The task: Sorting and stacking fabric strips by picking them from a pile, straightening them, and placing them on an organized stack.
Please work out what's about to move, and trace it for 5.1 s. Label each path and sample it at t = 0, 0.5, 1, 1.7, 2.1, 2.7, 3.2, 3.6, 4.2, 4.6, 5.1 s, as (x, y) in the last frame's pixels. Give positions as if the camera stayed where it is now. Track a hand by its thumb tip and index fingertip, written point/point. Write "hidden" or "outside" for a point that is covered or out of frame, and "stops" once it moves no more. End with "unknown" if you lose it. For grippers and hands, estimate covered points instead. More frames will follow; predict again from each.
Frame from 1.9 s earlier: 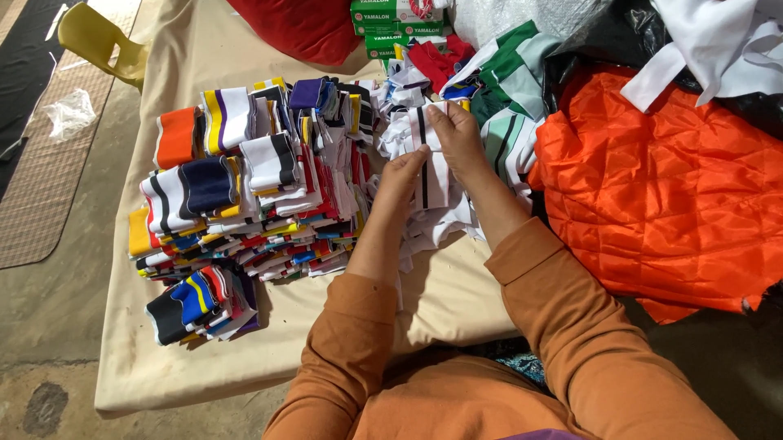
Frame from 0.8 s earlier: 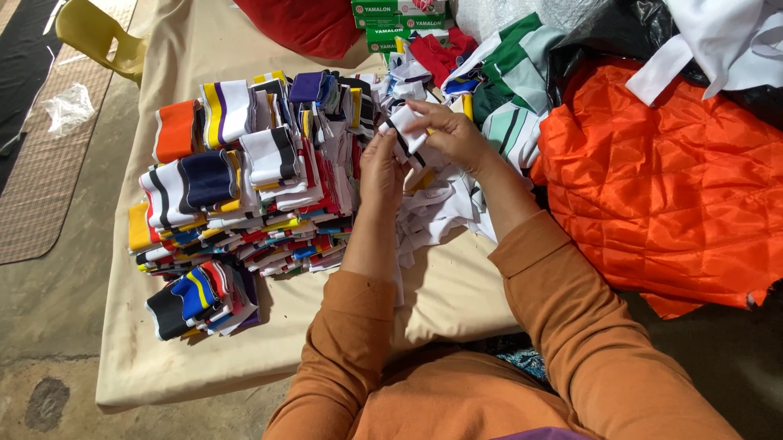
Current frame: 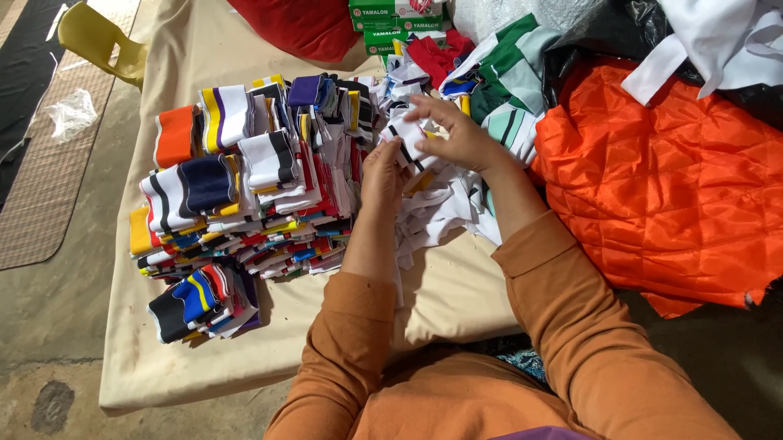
white fabric strip with black stripe: (410, 138) (409, 145) (408, 137) (417, 136) (418, 126) (428, 133) (370, 75) (306, 76) (306, 87) stops
left hand: (399, 137)/(403, 135) (392, 135)/(404, 144) (399, 142)/(398, 132) (404, 135)/(385, 100) (412, 139)/(409, 128) (420, 167)/(410, 138) (429, 165)/(427, 134) (424, 162)/(423, 136) (407, 197)/(406, 184) (431, 178)/(431, 176) (429, 164)/(434, 141)
right hand: (417, 148)/(404, 121) (416, 143)/(405, 140) (432, 145)/(414, 148) (412, 132)/(410, 125) (418, 120)/(420, 111) (429, 123)/(422, 108) (380, 66)/(374, 30) (313, 78)/(297, 41) (315, 87)/(305, 61) (334, 77)/(335, 57) (442, 93)/(432, 90)

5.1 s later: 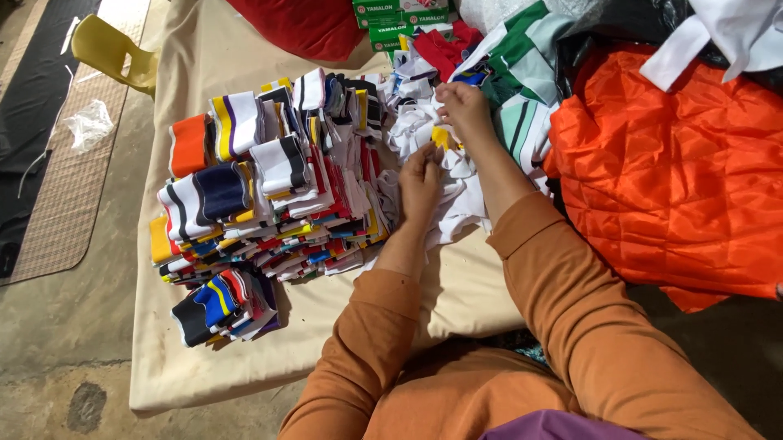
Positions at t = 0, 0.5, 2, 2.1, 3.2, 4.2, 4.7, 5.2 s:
yellow fabric strip: (443, 138) (443, 138) (414, 168) (438, 184) (435, 226) stops
cream fabric piece with yellow stripe: hidden hidden hidden hidden hidden (441, 158) (441, 158) (441, 140)
left hand: (433, 167)/(438, 143) (404, 165)/(392, 137) (371, 156)/(416, 144) (420, 158)/(431, 186) (406, 167)/(399, 161) (453, 171)/(408, 128) (406, 180)/(398, 165) (426, 178)/(392, 138)
right hand: (444, 93)/(434, 90) (445, 122)/(443, 121) (464, 111)/(455, 101) (456, 122)/(454, 115) (463, 76)/(452, 85) (431, 110)/(438, 79) (456, 113)/(452, 113) (432, 117)/(436, 124)

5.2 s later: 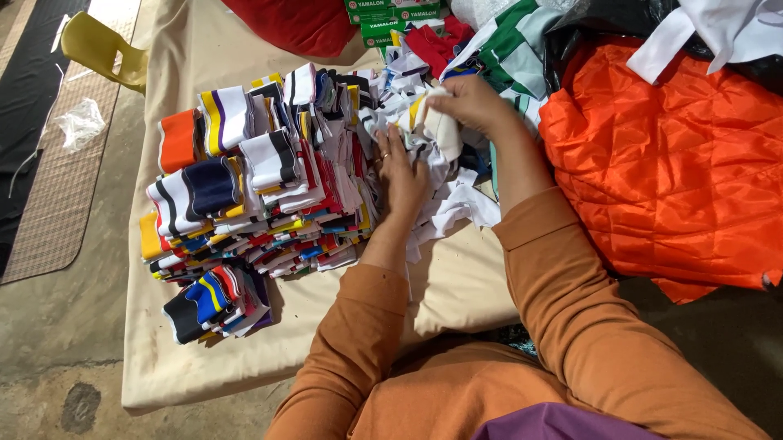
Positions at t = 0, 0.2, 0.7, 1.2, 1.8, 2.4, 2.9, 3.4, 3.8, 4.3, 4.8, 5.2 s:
cream fabric piece with yellow stripe: (437, 122) (422, 119) (391, 148) (423, 142) (423, 142) hidden hidden hidden hidden hidden hidden hidden
navy and pale blue fabric strip: hidden (470, 157) (451, 171) (439, 83) (410, 134) (402, 135) (398, 113) (380, 136) (428, 112) (448, 32) (441, 36) (441, 36)
left hand: (422, 165)/(388, 124) (437, 156)/(401, 120) (391, 166)/(384, 155) (387, 144)/(361, 119) (384, 144)/(382, 131) (396, 145)/(391, 121) (403, 156)/(404, 151) (403, 153)/(397, 134) (436, 155)/(393, 121) (422, 163)/(390, 127) (405, 162)/(376, 127) (398, 152)/(390, 125)
right hand: (428, 101)/(432, 109) (424, 100)/(414, 99) (437, 159)/(441, 156) (464, 49)/(457, 51) (420, 100)/(418, 66) (398, 139)/(391, 131) (407, 86)/(407, 81) (380, 144)/(365, 120) (427, 112)/(422, 105) (460, 72)/(475, 32) (436, 145)/(435, 128) (430, 86)/(433, 91)

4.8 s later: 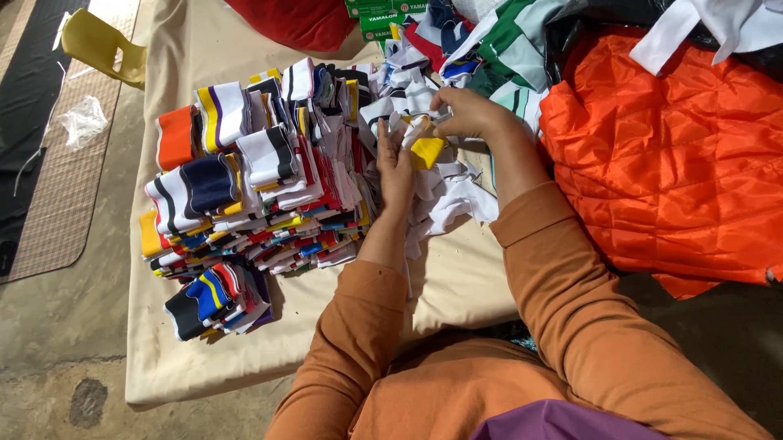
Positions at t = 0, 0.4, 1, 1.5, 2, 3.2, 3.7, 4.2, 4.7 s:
white fabric strip with black stripe: (420, 100) (428, 89) (457, 92) (459, 92) (428, 166) (397, 112) (435, 97) (411, 137) (419, 127)
left hand: (407, 154)/(377, 119) (399, 144)/(391, 116) (428, 139)/(415, 116) (445, 150)/(448, 159) (400, 134)/(400, 127) (414, 138)/(419, 133) (436, 154)/(445, 157) (380, 132)/(391, 120) (385, 125)/(405, 125)
right hand: (438, 137)/(436, 120) (431, 76)/(434, 81) (487, 51)/(469, 55) (501, 37)/(483, 45) (412, 102)/(409, 105) (395, 82)/(411, 87) (493, 6)/outside (410, 85)/(408, 110) (409, 96)/(418, 100)

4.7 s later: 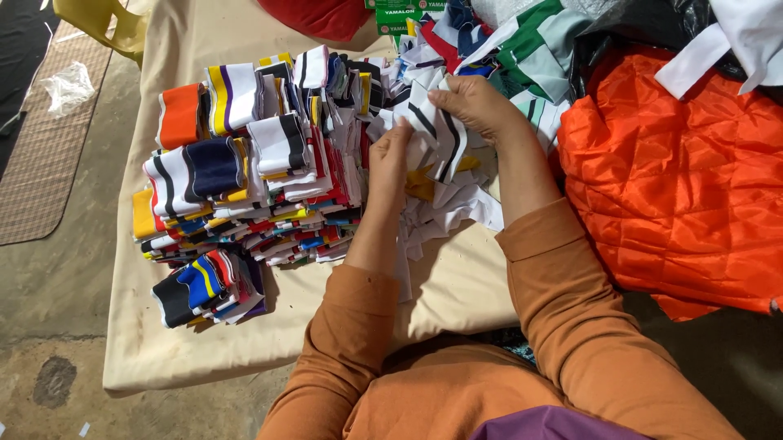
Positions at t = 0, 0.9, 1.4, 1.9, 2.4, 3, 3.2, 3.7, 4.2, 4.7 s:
white fabric strip with black stripe: (434, 126) (429, 132) (436, 113) (434, 116) (421, 136) (421, 137) (421, 135) (422, 138) (443, 116) (448, 152)
left hand: (401, 121)/(420, 123) (427, 138)/(418, 103) (396, 121)/(418, 123) (427, 134)/(435, 135) (402, 126)/(413, 130) (403, 125)/(418, 130) (398, 124)/(409, 134) (399, 122)/(411, 129) (406, 123)/(412, 105) (439, 146)/(471, 150)
right hand: (428, 94)/(435, 100) (430, 81)/(423, 108) (434, 80)/(426, 82) (434, 77)/(440, 96) (435, 147)/(417, 135) (427, 147)/(417, 140) (433, 159)/(413, 144) (436, 140)/(414, 135) (437, 74)/(431, 77) (450, 48)/(446, 49)

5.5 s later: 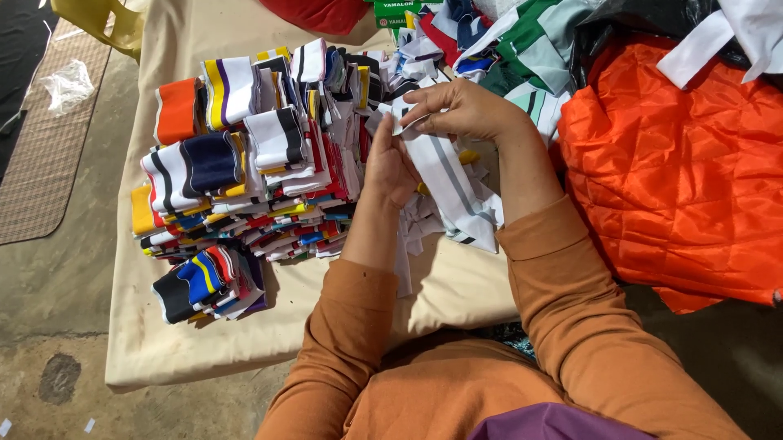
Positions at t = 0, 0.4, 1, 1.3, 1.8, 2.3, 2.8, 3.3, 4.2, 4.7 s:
white fabric strip with black stripe: (440, 171) (441, 169) (445, 148) (447, 141) (436, 144) (456, 112) (420, 123) (390, 103) (400, 106) (427, 78)
left hand: (390, 114)/(416, 115) (398, 115)/(407, 111) (423, 122)/(429, 106) (456, 173)/(474, 155) (427, 123)/(432, 140) (446, 146)/(459, 147) (398, 118)/(403, 114) (394, 119)/(379, 93) (390, 120)/(370, 91) (391, 117)/(377, 92)
right hand: (418, 133)/(399, 121) (421, 102)/(407, 98) (425, 84)/(419, 78) (439, 60)/(434, 53) (424, 75)/(419, 68) (496, 18)/(491, 21) (461, 57)/(468, 41) (410, 140)/(414, 116) (415, 96)/(417, 105) (446, 57)/(443, 47)

